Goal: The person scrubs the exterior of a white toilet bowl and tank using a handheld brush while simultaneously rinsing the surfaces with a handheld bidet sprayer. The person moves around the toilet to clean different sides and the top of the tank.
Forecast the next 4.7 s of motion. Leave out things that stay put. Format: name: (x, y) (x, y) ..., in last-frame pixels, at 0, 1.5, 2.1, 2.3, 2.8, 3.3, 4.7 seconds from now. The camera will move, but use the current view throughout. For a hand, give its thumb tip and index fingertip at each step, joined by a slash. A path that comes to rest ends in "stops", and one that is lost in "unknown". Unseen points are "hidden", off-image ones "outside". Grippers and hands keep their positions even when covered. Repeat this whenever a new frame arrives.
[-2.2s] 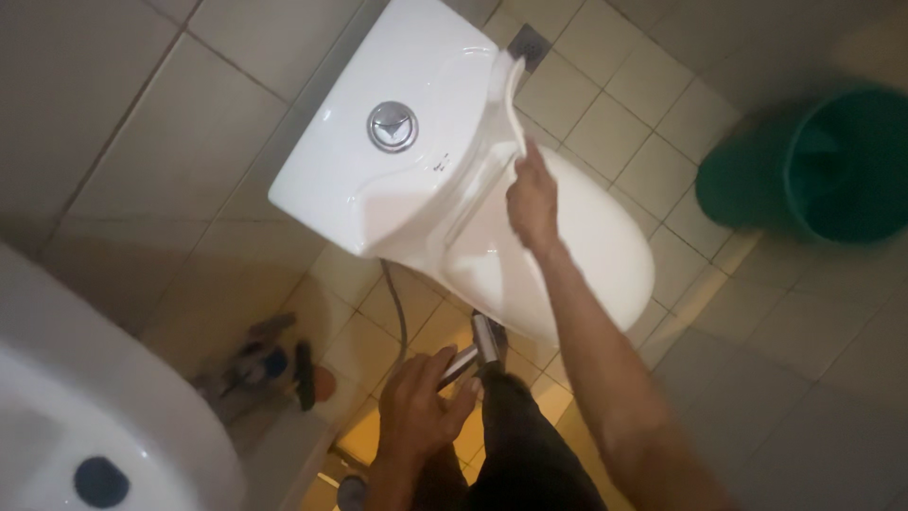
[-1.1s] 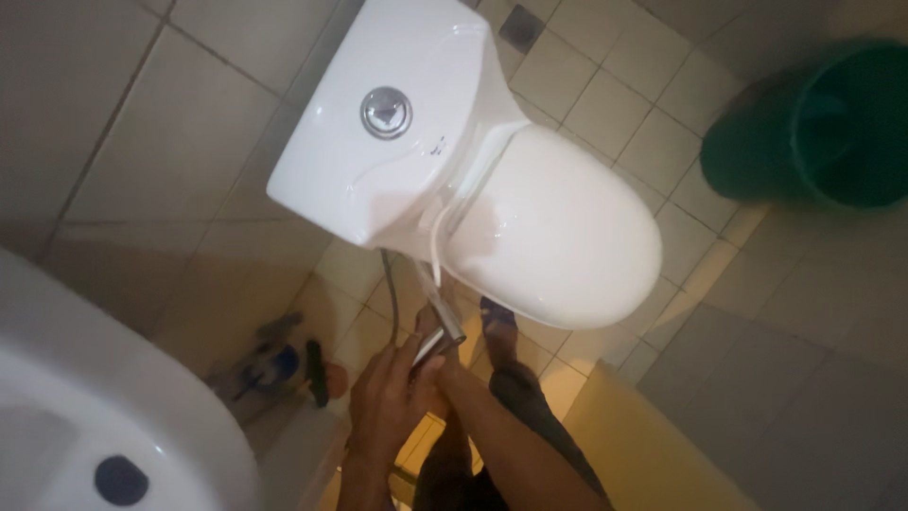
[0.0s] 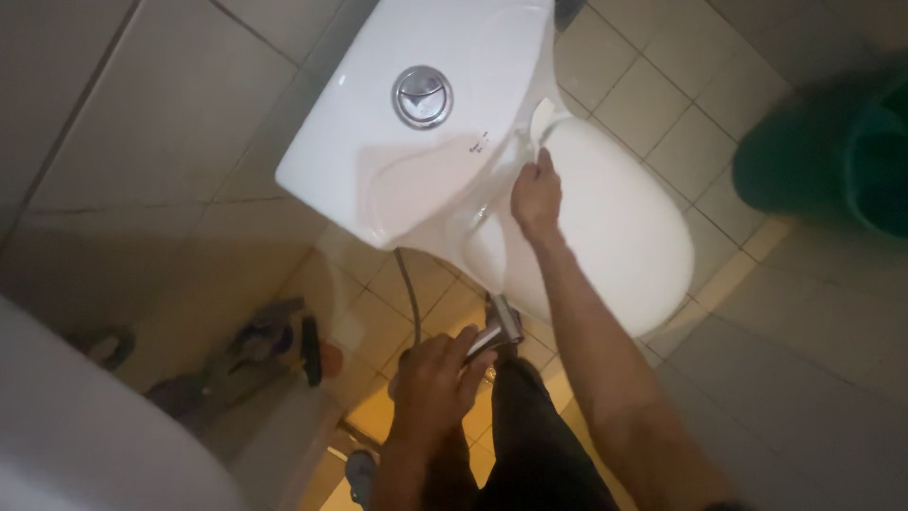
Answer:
white scrub brush: (538, 136) (459, 267) (502, 196) (527, 161) (492, 220) (498, 245) (557, 86)
chrome bidet sprayer: (492, 332) (453, 385) (459, 350) (459, 338) (462, 321) (462, 357) (502, 331)
left hand: (490, 356)/(474, 328) (450, 414)/(439, 383) (444, 374)/(445, 349) (446, 362)/(445, 338) (445, 353)/(453, 332) (443, 390)/(452, 355) (500, 364)/(479, 330)
right hand: (529, 170)/(541, 153) (458, 308)/(463, 288) (492, 232)/(501, 213) (515, 187)/(530, 168) (486, 241)/(477, 231) (500, 287)/(507, 263) (563, 130)/(556, 119)

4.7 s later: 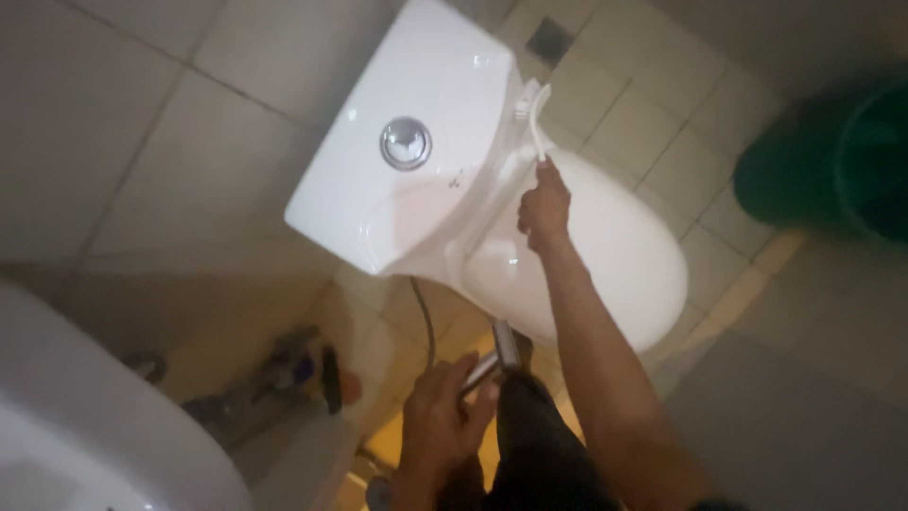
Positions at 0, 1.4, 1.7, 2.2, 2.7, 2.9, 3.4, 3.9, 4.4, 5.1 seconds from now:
white scrub brush: (536, 131) (390, 240) (375, 235) (339, 252) (339, 225) (356, 190) (443, 43) (324, 229) (431, 61) (313, 216)
chrome bidet sprayer: (492, 361) (437, 399) (414, 415) (399, 441) (352, 355) (351, 372) (297, 352) (287, 337) (280, 356) (265, 370)
left hand: (491, 392)/(472, 361) (440, 433)/(420, 392) (418, 450)/(404, 405) (406, 492)/(366, 397) (351, 415)/(352, 368) (331, 440)/(347, 370) (251, 438)/(318, 362) (245, 430)/(315, 371) (239, 438)/(292, 365) (229, 465)/(298, 395)
right hand: (544, 170)/(538, 160) (425, 295)/(425, 253) (397, 284)/(400, 240) (375, 276)/(376, 252) (397, 263)/(378, 231) (407, 234)/(393, 194) (464, 94)/(468, 65) (377, 272)/(383, 249) (462, 102)/(466, 75) (383, 282)/(390, 262)

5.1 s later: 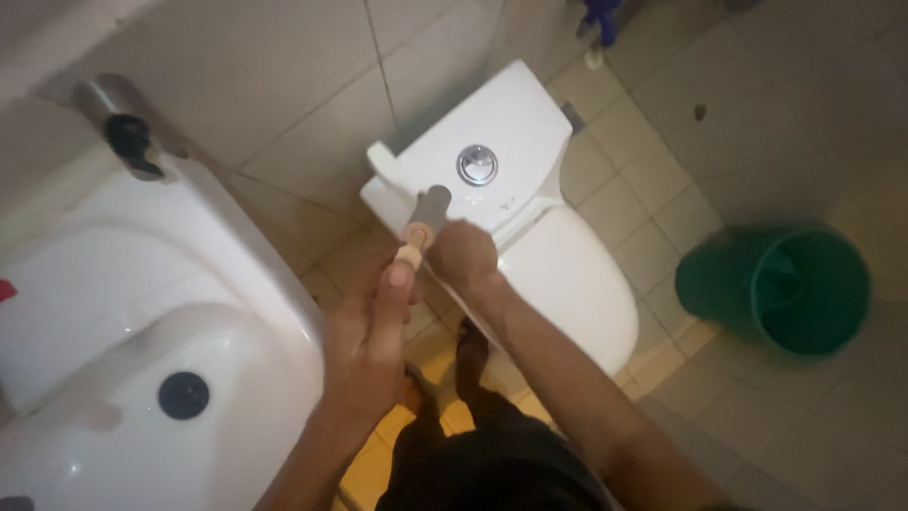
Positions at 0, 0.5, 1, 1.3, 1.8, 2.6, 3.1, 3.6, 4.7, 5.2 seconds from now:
white scrub brush: (397, 177) (441, 161) (519, 88) (440, 173) (428, 241) (416, 180) (541, 82) (449, 134) (513, 93) (550, 114)
chrome bidet sprayer: (420, 233) (426, 246) (444, 219) (437, 233) (434, 239) (440, 245) (442, 245) (437, 248) (437, 257) (441, 263)
left hand: (400, 271)/(417, 263) (400, 281)/(411, 261) (415, 258)/(427, 243) (412, 270)/(422, 256) (407, 277)/(417, 261) (417, 283)/(428, 267) (418, 275)/(432, 260) (410, 278)/(424, 260) (410, 288)/(424, 268) (419, 293)/(431, 275)
right hand: (433, 241)/(439, 230) (473, 202)/(482, 194) (527, 132)/(536, 112) (465, 229)/(473, 209) (467, 302)/(469, 268) (451, 235)/(451, 196) (553, 118)/(563, 99) (468, 185)/(476, 162) (526, 128)/(536, 108) (555, 156)/(564, 136)

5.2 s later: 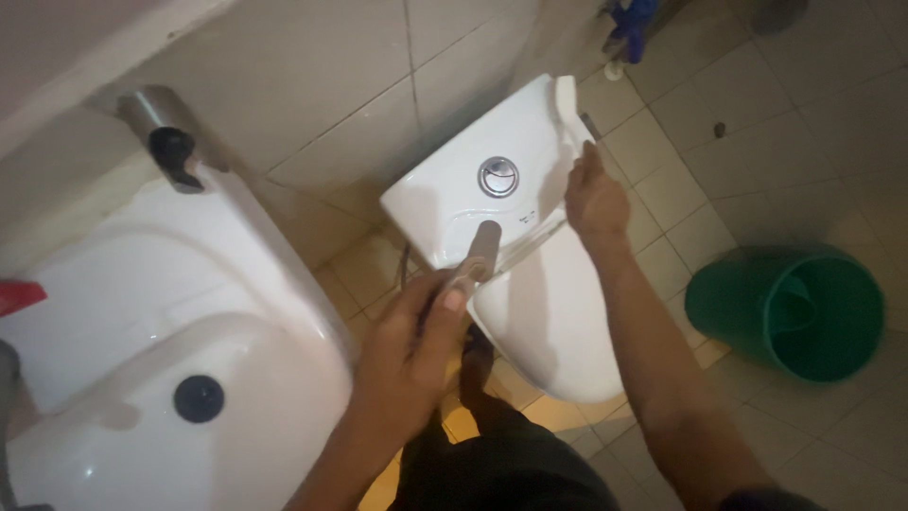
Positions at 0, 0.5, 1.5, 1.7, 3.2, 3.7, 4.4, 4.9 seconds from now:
white scrub brush: (573, 121) (450, 172) (569, 119) (578, 140) (433, 201) (497, 270) (486, 243) (558, 196)
right hand: (576, 162)/(586, 142) (468, 239)/(473, 216) (579, 162)/(589, 139) (586, 185)/(597, 161) (461, 267)/(465, 226) (519, 310)/(524, 281) (520, 297)/(524, 266) (571, 241)/(577, 220)

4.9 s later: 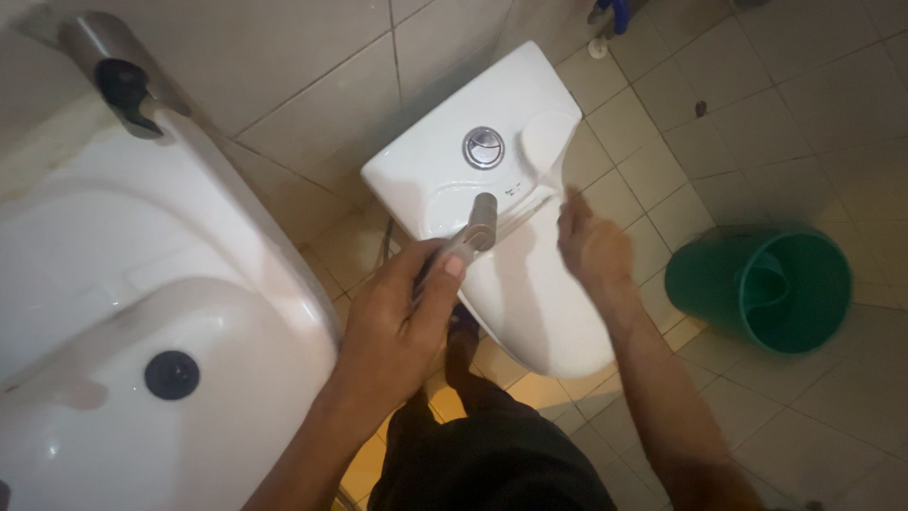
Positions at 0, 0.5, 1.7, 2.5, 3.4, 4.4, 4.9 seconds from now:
white scrub brush: (550, 165) (570, 151) (544, 197) (543, 82) (453, 123) (435, 123) (571, 85)
right hand: (564, 212)/(570, 190) (582, 194)/(592, 171) (555, 248)/(565, 220) (548, 132)/(558, 108) (481, 174)/(485, 146) (453, 172)/(459, 156) (578, 130)/(587, 110)

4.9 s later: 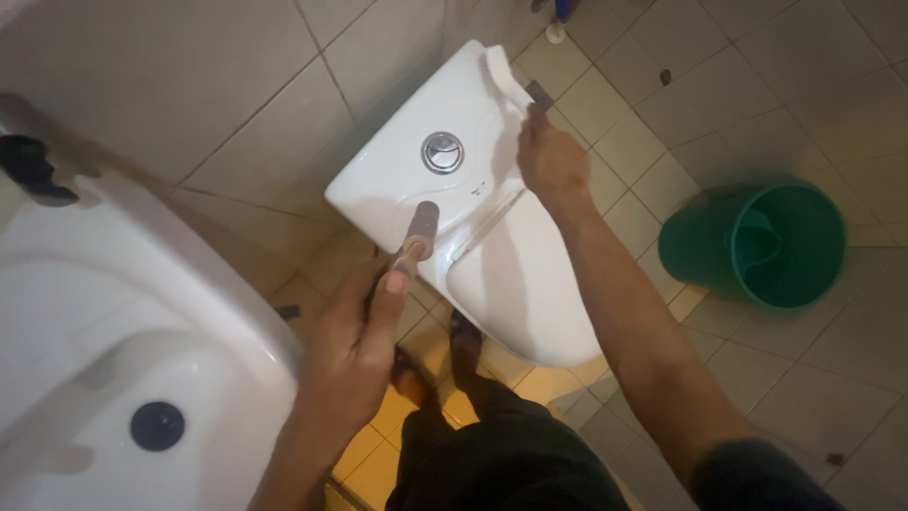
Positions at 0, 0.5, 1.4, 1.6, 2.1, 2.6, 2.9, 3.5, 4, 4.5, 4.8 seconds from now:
white scrub brush: (511, 85) (512, 182) (514, 162) (523, 142) (538, 167) (613, 237) (632, 244) (662, 274) (653, 277) (651, 278) (642, 276)
chrome bidet sprayer: (416, 244) (403, 234) (436, 236) (437, 242) (533, 278) (640, 273) (673, 286) (671, 271) (678, 284) (671, 283) (659, 275)
left hand: (395, 275)/(403, 265) (382, 261)/(400, 249) (418, 268)/(425, 251) (416, 273)/(414, 258) (522, 301)/(513, 280) (641, 287)/(617, 274) (675, 298)/(651, 285) (668, 285)/(650, 278) (674, 299)/(655, 283) (667, 297)/(649, 279) (657, 289)/(638, 273)
right hand: (525, 127)/(533, 106) (522, 222)/(532, 199) (522, 207)/(534, 183) (529, 192)/(541, 170) (552, 207)/(555, 189) (620, 271)/(620, 258) (624, 282)/(624, 267) (656, 293)/(654, 288) (649, 304)/(648, 298) (647, 305)/(646, 299) (638, 302)/(637, 296)

